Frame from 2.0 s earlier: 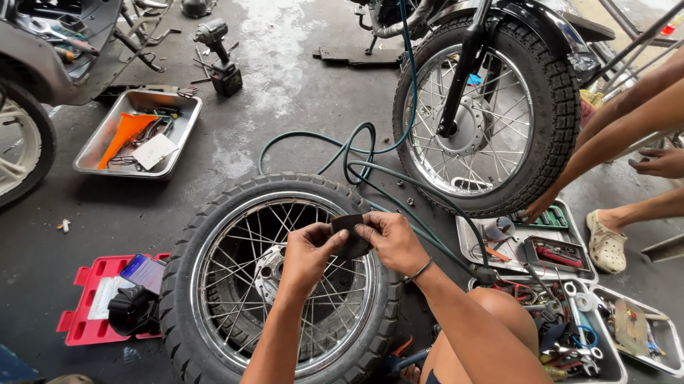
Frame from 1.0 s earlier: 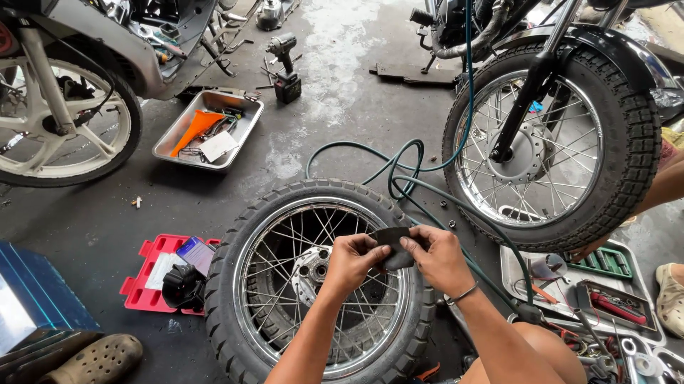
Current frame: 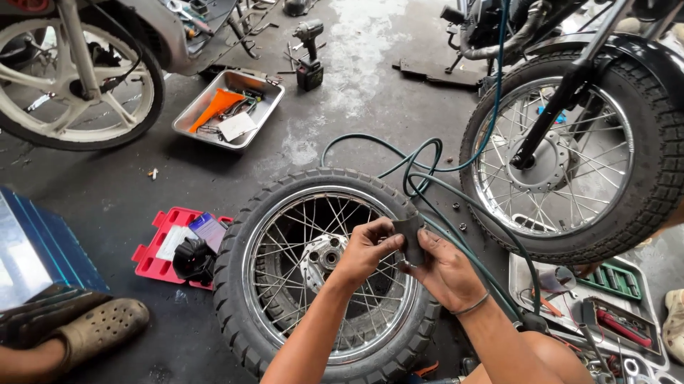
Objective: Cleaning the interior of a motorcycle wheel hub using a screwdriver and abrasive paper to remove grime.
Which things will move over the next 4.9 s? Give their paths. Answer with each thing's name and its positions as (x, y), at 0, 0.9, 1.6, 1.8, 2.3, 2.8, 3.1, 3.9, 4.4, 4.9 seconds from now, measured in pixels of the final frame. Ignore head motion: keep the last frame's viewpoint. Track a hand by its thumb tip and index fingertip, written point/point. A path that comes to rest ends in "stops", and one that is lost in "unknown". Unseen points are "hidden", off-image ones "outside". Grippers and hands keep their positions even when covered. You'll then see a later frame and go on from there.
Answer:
dark abrasive paper piece: (409, 238) (382, 252) (367, 244) (369, 241) (368, 247) (371, 245) (368, 244) (367, 252) (377, 261) (371, 258)
dark abrasive paper offcut: hidden (235, 234) (244, 225) (244, 224) (244, 222) (247, 220) (291, 214) (356, 245) hidden hidden
left hand: (408, 238)/(400, 237) (252, 228)/(242, 234) (256, 220)/(246, 225) (256, 220)/(246, 225) (256, 220)/(247, 224) (260, 220)/(248, 222) (301, 215)/(291, 210) (360, 251)/(364, 244) (357, 233)/(351, 226) (361, 230)/(355, 233)
right hand: (424, 229)/(408, 235) (384, 260)/(379, 252) (370, 249)/(371, 247) (371, 248)/(368, 231) (369, 251)/(370, 246) (373, 254)/(374, 251) (376, 254)/(370, 236) (377, 263)/(377, 264) (375, 260)/(375, 274) (374, 270)/(375, 272)

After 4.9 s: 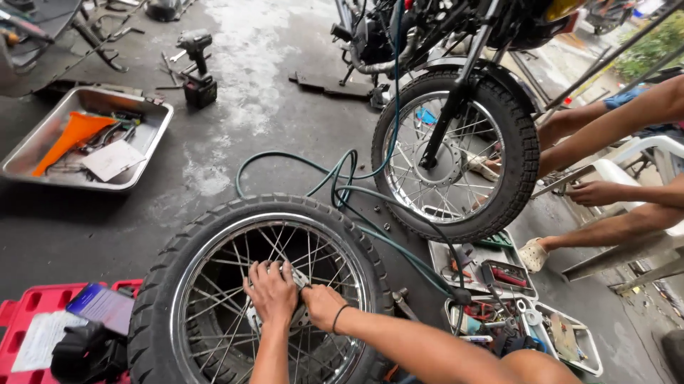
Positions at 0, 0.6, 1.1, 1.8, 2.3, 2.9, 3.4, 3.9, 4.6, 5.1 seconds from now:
dark abrasive paper piece: (302, 291) (301, 290) (300, 295) (295, 295) (297, 288) (295, 281) (291, 280) (289, 284) (337, 276) (345, 276)
left hand: (286, 265)/(279, 268) (287, 262)/(279, 266) (286, 263)/(279, 270) (280, 263)/(275, 268) (278, 258)/(276, 263) (276, 254)/(276, 258) (276, 254)/(274, 257) (278, 255)/(276, 256) (283, 303)/(286, 305) (286, 300)/(284, 301)
right hand: (308, 303)/(310, 305) (302, 293)/(303, 300) (301, 294)/(297, 304) (302, 298)/(305, 301) (304, 294)/(308, 296) (304, 284)/(305, 288) (301, 286)/(305, 291) (296, 290)/(299, 291) (343, 275)/(340, 277) (350, 279)/(348, 280)

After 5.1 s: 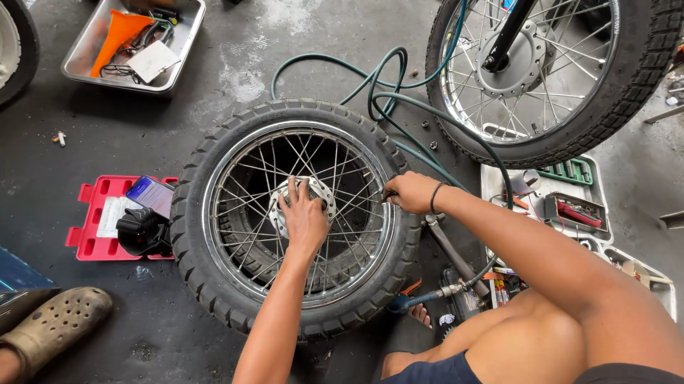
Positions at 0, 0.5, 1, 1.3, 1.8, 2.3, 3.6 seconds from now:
dark abrasive paper piece: (386, 195) (383, 198) (383, 200) (384, 202) (382, 203) (372, 184) (333, 187)
left hand: (324, 212)/(322, 213) (325, 213)/(322, 209) (325, 215)/(322, 205) (322, 213)/(323, 209) (315, 212)/(319, 209) (322, 201)/(312, 199) (298, 182)/(296, 189)
right hand: (391, 199)/(390, 200) (387, 203)/(387, 203) (386, 206)/(386, 206) (387, 208)/(386, 207) (385, 209)/(383, 208) (370, 198)/(372, 194) (342, 193)/(334, 191)

